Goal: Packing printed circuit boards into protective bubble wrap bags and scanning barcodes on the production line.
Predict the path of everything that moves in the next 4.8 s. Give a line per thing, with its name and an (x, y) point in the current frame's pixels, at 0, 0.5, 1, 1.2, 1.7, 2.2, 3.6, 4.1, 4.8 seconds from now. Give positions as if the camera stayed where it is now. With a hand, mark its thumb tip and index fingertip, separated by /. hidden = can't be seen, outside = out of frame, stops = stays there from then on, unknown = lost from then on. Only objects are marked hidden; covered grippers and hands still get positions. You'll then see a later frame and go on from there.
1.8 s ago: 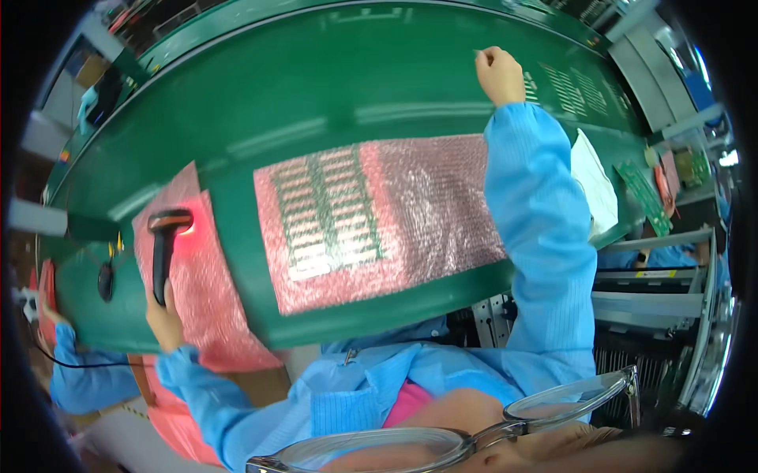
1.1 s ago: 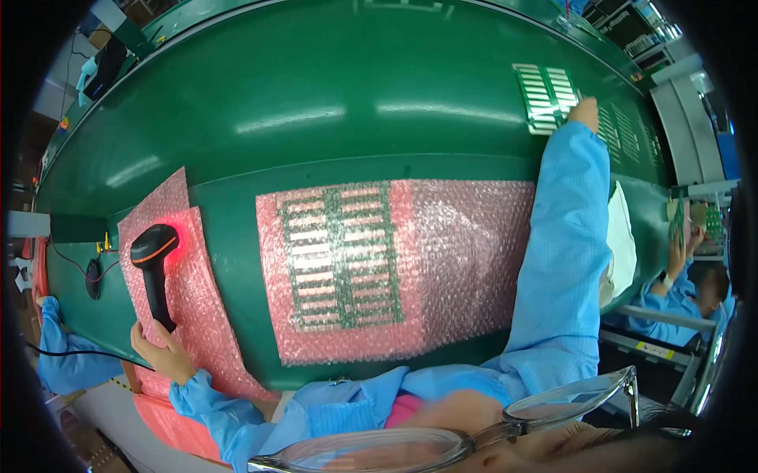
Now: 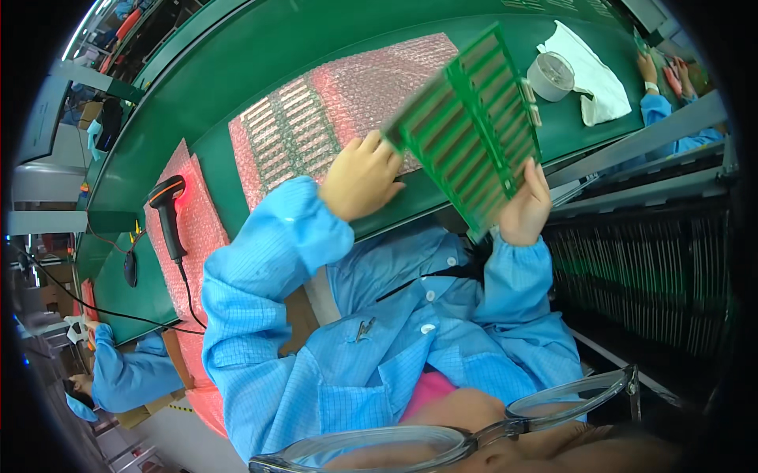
pink bubble wrap bag: (343, 118) (369, 114) (372, 110) (370, 114) (369, 115) (368, 116) (305, 148) (308, 146) (219, 265)
green slotted circuit board: (471, 130) (439, 233) (425, 149) (420, 90) (413, 84) (420, 83) (304, 135) (303, 131) (210, 255)
left hand: (407, 174)/(404, 162) (393, 146)/(378, 142) (400, 136)/(385, 131) (404, 142)/(384, 136) (397, 91)/(375, 72) (433, 110)/(398, 89) (366, 205)/(371, 181) (251, 175)/(252, 179) (215, 328)/(197, 304)
right hand: (532, 161)/(524, 144) (504, 203)/(491, 196) (474, 157)/(463, 146) (458, 108)/(449, 101) (454, 107)/(449, 99) (479, 64)/(484, 66) (246, 95)/(264, 86) (343, 102)/(356, 85) (311, 226)/(290, 210)

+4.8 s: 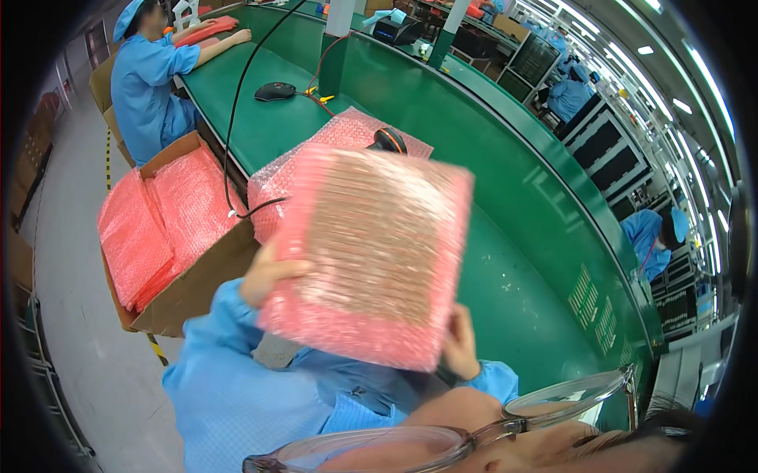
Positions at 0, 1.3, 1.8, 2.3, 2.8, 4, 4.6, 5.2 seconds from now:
black and orange barcode scanner: (386, 142) (386, 142) (376, 152) (335, 121) (350, 143) (551, 243) (577, 270) (527, 93)
pink bubble wrap bag: (370, 254) (230, 86) (239, 74) (239, 74) (239, 74) hidden hidden hidden
green slotted circuit board: (373, 240) (231, 85) (234, 75) (234, 75) hidden hidden hidden hidden
pink bubble wrap bag: (310, 154) (310, 154) (310, 154) (402, 182) (483, 309) (477, 325) (490, 334) (494, 319)
left hand: (305, 268)/(309, 228) (206, 97)/(201, 100) (353, 182)/(345, 161) (314, 157)/(304, 140) (329, 168)/(318, 156) (537, 244)/(540, 228) (562, 271)/(567, 256) (505, 80)/(530, 68)
right hand: (438, 333)/(437, 307) (371, 329)/(358, 319) (434, 162)/(445, 161) (491, 169)/(497, 164) (561, 360)/(572, 356) (409, 350)/(431, 320) (416, 347)/(436, 318) (445, 311)/(462, 292)

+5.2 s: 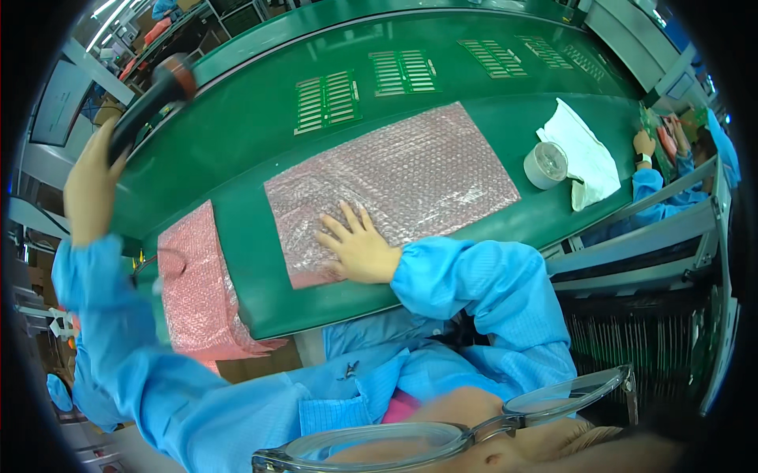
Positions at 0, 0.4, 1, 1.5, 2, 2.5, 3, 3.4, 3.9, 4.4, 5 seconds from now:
black and orange barcode scanner: (148, 106) (180, 227) (183, 233) stops
pink bubble wrap bag: (391, 189) (384, 202) (372, 201) (386, 181) (386, 186) (366, 193) (356, 232) (370, 209) (377, 187) (382, 212) (374, 209)
green slotted circuit board: (326, 102) (314, 105) (321, 80) (473, 263) (455, 288) (436, 300) (441, 294) (426, 313) (409, 292) (343, 239) (293, 234)
left hand: (117, 153)/(112, 122) (187, 254)/(174, 253) (340, 272)/(340, 259) (344, 252)/(349, 237) (353, 261)/(341, 255) (283, 181)/(285, 165) (334, 323)/(339, 305) (340, 278)/(330, 277) (327, 253)/(356, 229) (319, 284)/(343, 254) (306, 298)/(314, 271)
right hand: (324, 261)/(319, 233) (341, 95)/(352, 95) (348, 51)/(363, 54) (491, 219)/(479, 224) (490, 249)/(482, 254) (484, 256)/(477, 258) (489, 255)/(482, 258) (476, 264)/(469, 265) (449, 247)/(444, 237) (386, 217)/(387, 200) (358, 284)/(352, 260)

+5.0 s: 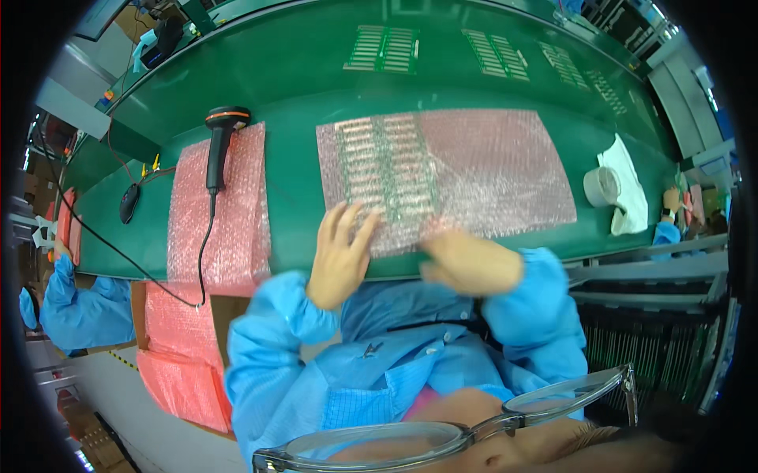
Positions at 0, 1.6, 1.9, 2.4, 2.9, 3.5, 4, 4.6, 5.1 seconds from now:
black and orange barcode scanner: (220, 142) (220, 142) (220, 142) (220, 142) (220, 142) (220, 142) (220, 142) (220, 142) (225, 115)
pink bubble wrap bag: (441, 175) (456, 156) (453, 161) (441, 165) (434, 166) (425, 167) (393, 176) stops
green slotted circuit board: (383, 50) (472, 267) (479, 156) (486, 158) (493, 161) (473, 142) (411, 160) (393, 172) (403, 168)
left hand: (361, 249)/(389, 219) (483, 184)/(485, 173) (486, 204)/(494, 185) (484, 151)/(469, 127) (481, 168)/(466, 133) (447, 148)/(458, 134) (426, 203)/(440, 182) (403, 281)/(413, 262) (222, 150)/(209, 147)
right hand: (435, 246)/(435, 218) (526, 241)/(524, 233) (524, 158)/(526, 147) unknown

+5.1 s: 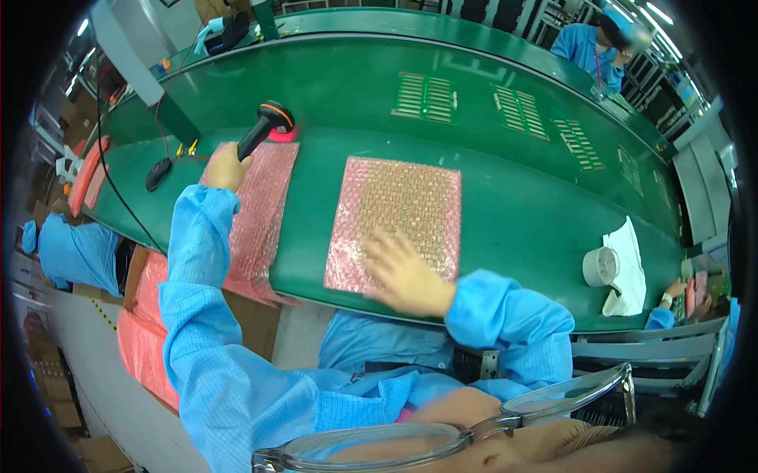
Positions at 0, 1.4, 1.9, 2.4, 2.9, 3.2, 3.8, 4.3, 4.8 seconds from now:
black and orange barcode scanner: (262, 128) (373, 94) (355, 90) (392, 77) (449, 70) (455, 71) (505, 99) (584, 126) (576, 105)
left hand: (252, 157)/(242, 151) (346, 109)/(343, 90) (330, 106)/(327, 88) (373, 96)/(365, 83) (431, 85)/(426, 72) (442, 88)/(436, 76) (497, 114)/(488, 104) (573, 140)/(568, 127) (564, 116)/(561, 101)
right hand: (373, 288)/(367, 256) (383, 314)/(373, 284) (384, 317)/(373, 286) (385, 315)/(374, 284) (381, 314)/(364, 294) (380, 310)/(363, 292) (374, 312)/(358, 283) (388, 292)/(378, 272) (400, 298)/(389, 277)

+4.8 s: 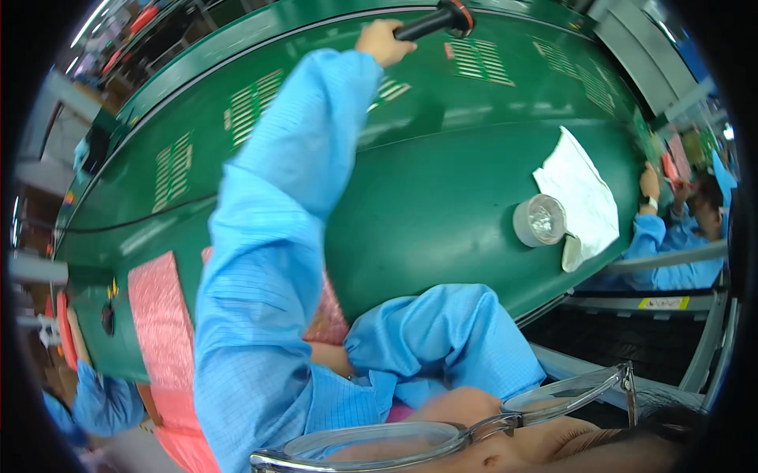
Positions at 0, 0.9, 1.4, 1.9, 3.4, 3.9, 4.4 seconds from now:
black and orange barcode scanner: (434, 22) (123, 290) stops
pink bubble wrap bag: (162, 325) (162, 325) (124, 344) (164, 290) (290, 270) (294, 274) (310, 270)
green slotted circuit board: (385, 92) (385, 92) (385, 92) (385, 92) (311, 104) (265, 168) (335, 317)
left hand: (416, 46)/(406, 30) (132, 314)/(123, 318) (197, 349)/(177, 335) (224, 346)/(204, 327) (316, 347)/(316, 336) (311, 359)/(313, 351) (316, 367)/(329, 356)
right hand: (308, 356)/(286, 343) (195, 268)/(198, 251) (167, 230)/(169, 226) (236, 174)/(247, 168) (267, 128)/(284, 122) (273, 208)/(293, 196) (436, 335)/(431, 337)

